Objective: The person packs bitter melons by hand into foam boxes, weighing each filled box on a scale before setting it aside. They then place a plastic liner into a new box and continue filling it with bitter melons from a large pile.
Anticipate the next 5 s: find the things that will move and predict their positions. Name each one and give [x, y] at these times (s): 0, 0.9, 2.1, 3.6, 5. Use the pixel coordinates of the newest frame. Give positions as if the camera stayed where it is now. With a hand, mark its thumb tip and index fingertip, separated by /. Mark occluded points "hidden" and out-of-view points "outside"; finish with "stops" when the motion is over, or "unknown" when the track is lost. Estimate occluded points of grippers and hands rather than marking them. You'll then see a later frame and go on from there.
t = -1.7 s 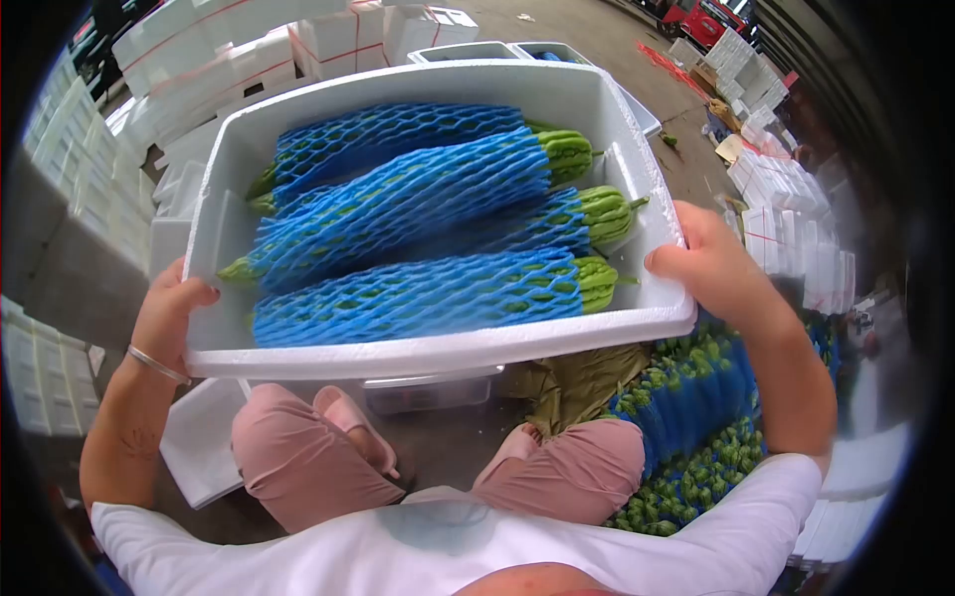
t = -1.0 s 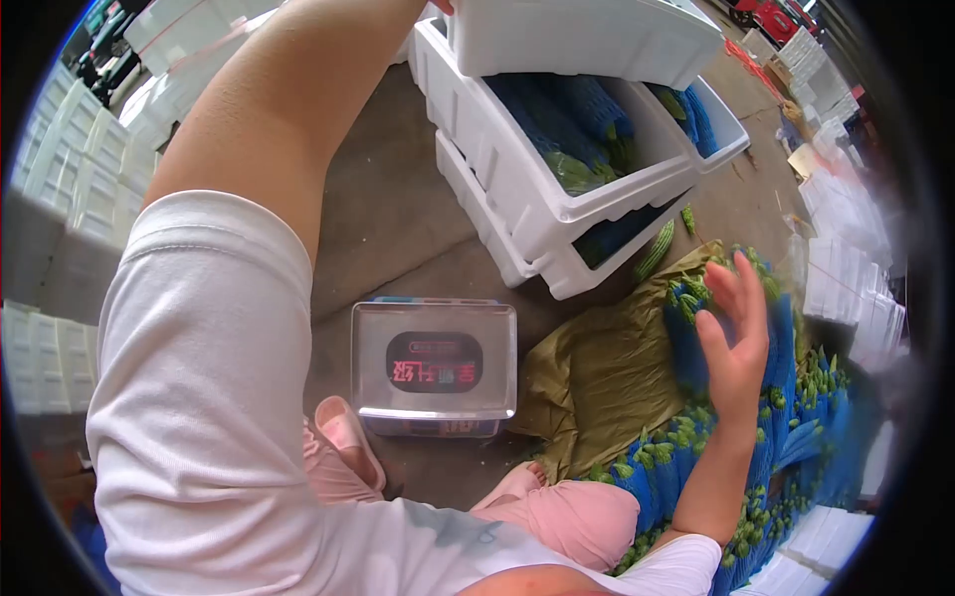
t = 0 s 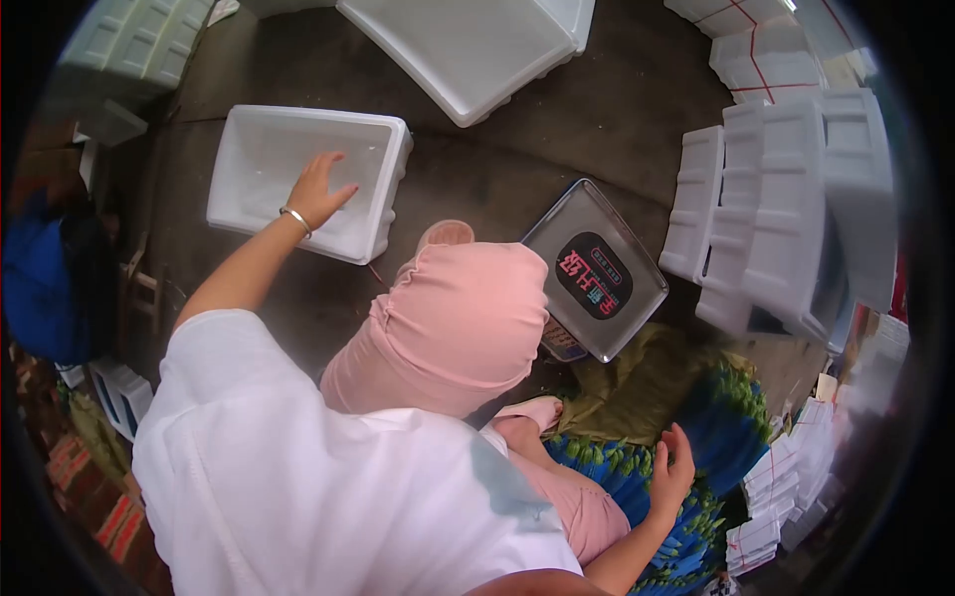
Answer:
white foam box with clear plastic liner: [306, 179] [447, 21] [616, 309] stops
pair of bitter melons in blue net sleeves: hidden hidden [568, 476] [570, 477] [553, 459]
left hand: [351, 191]/[341, 156] [362, 242]/[372, 214] [613, 465]/[632, 472] [592, 480]/[581, 468] [577, 464]/[560, 469]
right hand: [663, 447]/[676, 428] [650, 491]/[670, 470] [564, 475]/[601, 476] [587, 480]/[587, 462] [563, 463]/[569, 456]

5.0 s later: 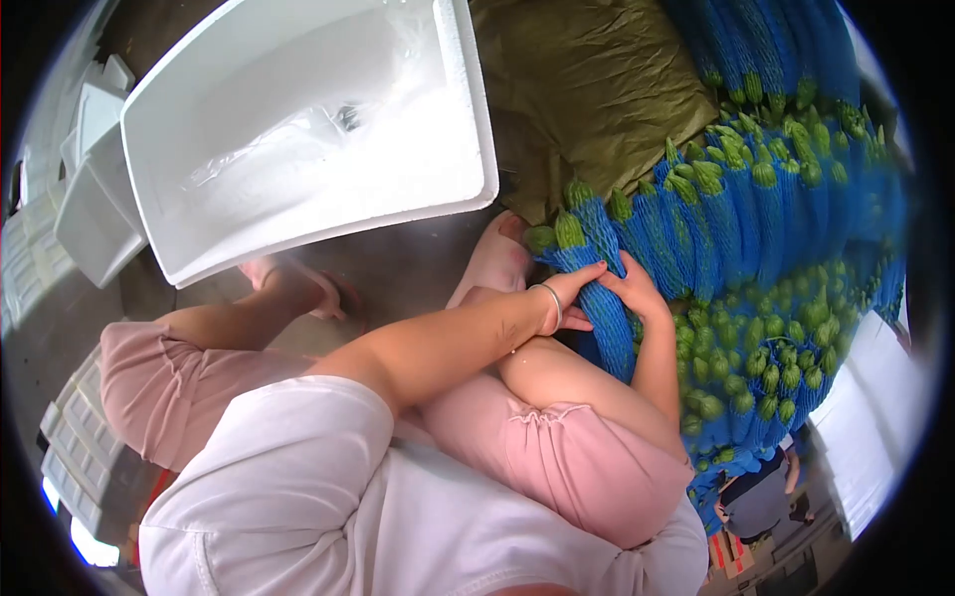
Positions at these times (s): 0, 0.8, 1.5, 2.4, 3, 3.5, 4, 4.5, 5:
pair of bitter melons in blue net sleeves: [594, 276] [243, 84] [307, 65] stops
large bitter melon in blue net sleeve: hidden hidden hidden [659, 235] [213, 136] [29, 244] [89, 169] [90, 162] [73, 186]
curved bitter melon in blue net sleeve: hidden hidden hidden [627, 348] [658, 251] [220, 193] [242, 163] [277, 79] [361, 74]
empty blue foam net sleeve: hidden hidden hidden hidden [636, 277] [510, 66] hidden hidden hidden
left hand: [604, 265]/[606, 283] [213, 120]/[255, 123] [257, 85]/[262, 34] [688, 248]/[677, 208] [209, 192]/[188, 101] [50, 233]/[34, 210] [106, 212]/[85, 158] [107, 196]/[90, 137] [84, 213]/[69, 171]
right hand: [594, 277]/[613, 250] [208, 92]/[189, 43] [643, 186]/[653, 162] [644, 326]/[644, 301] [652, 291]/[684, 284] [272, 202]/[231, 162] [284, 182]/[253, 133] [318, 124]/[336, 73] [383, 95]/[346, 85]

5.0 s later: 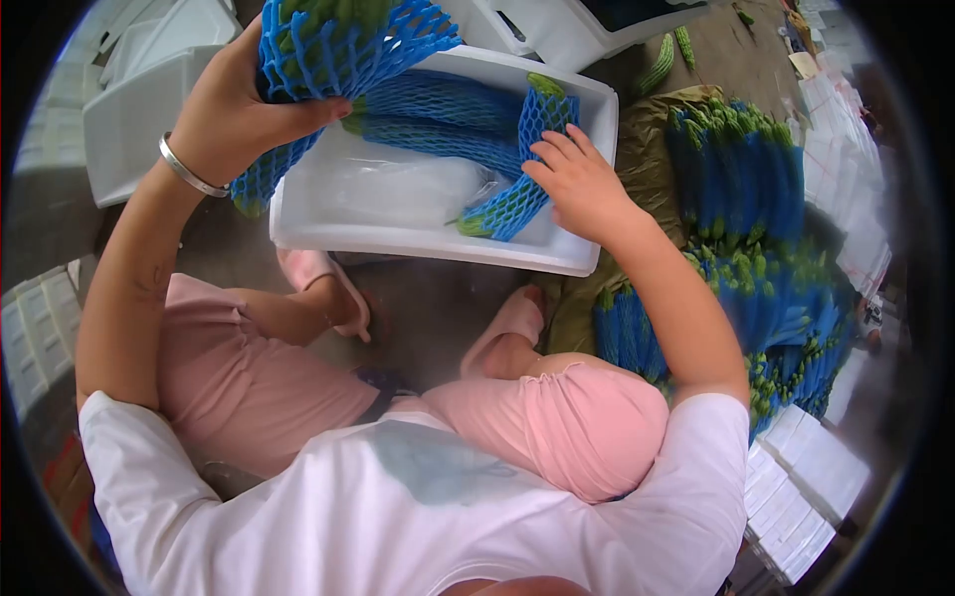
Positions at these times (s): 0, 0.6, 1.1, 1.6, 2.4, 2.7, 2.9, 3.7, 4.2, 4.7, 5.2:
large bitter melon in blue net sleeve: [321, 67] [387, 107] [347, 65] [353, 74] [441, 103] [479, 136] [415, 154] [455, 167] [440, 189] stops
curved bitter melon in blue net sleeve: [534, 164] [545, 179] [482, 204] [396, 210] [418, 203] [413, 210] [431, 213] [414, 223] stops
bitter melon in blue net sleeve: hidden hidden hidden hidden hidden hidden hidden [612, 333] [634, 323] [471, 142] [453, 151]
left hand: [322, 107]/[318, 48] [375, 157]/[395, 53] [347, 114]/[343, 55] [347, 122]/[350, 64] [420, 153]/[439, 62] [468, 168]/[487, 90] [464, 173]/[493, 125] [409, 177]/[434, 126] [403, 202]/[432, 156] [397, 229]/[425, 151] [498, 134]/[510, 127]
right hand: [553, 189]/[535, 170] [551, 220]/[543, 212] [523, 228]/[501, 195] [411, 235]/[395, 190] [423, 229]/[385, 187] [424, 231]/[406, 187] [455, 262]/[438, 226] [594, 352]/[622, 336] [626, 341]/[642, 322] [454, 168]/[449, 130] [768, 200]/[800, 201]

